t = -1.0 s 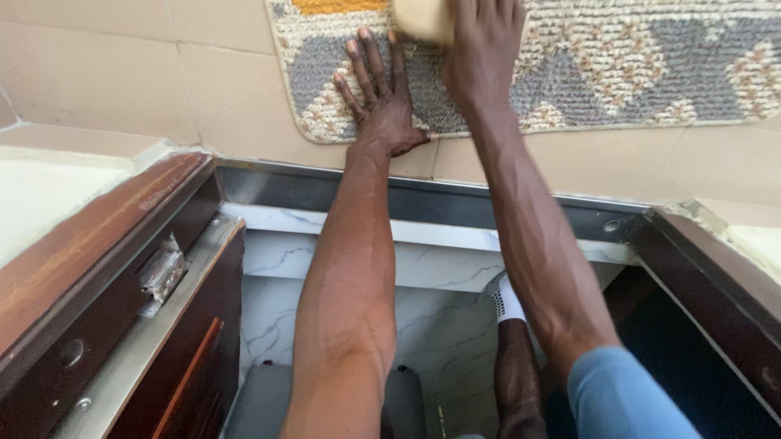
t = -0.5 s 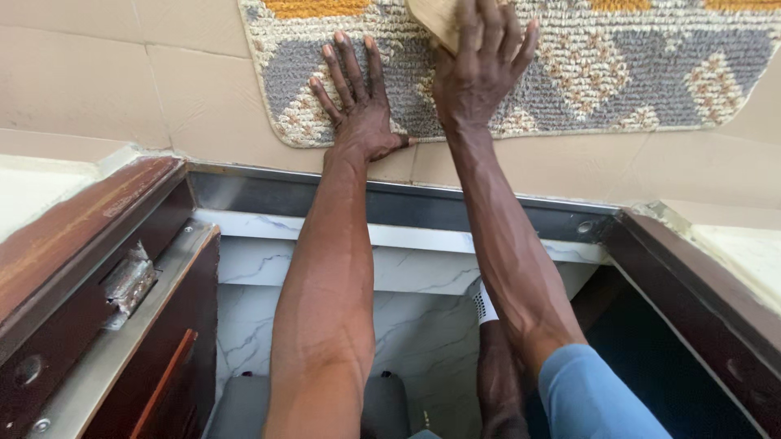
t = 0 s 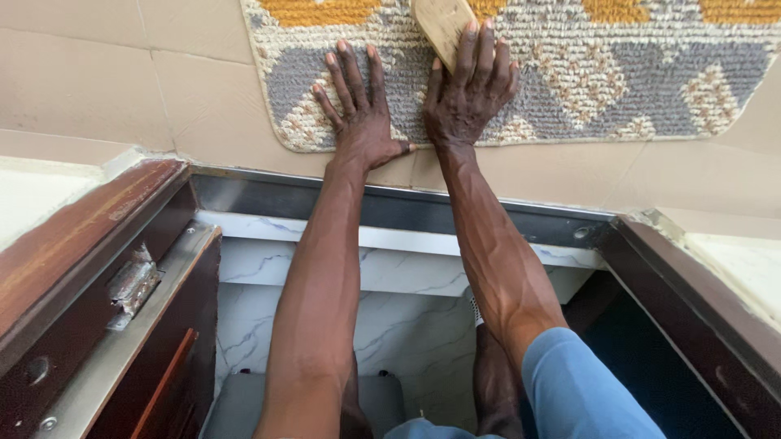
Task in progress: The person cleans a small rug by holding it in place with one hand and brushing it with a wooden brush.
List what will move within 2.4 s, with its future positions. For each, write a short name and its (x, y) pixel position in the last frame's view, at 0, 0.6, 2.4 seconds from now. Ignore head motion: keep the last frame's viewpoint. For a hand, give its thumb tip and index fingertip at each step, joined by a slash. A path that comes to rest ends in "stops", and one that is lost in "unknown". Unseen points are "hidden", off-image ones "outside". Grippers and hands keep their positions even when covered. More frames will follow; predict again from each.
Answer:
left hand: (415, 148)/(365, 51) (387, 136)/(307, 59) (378, 148)/(311, 62)

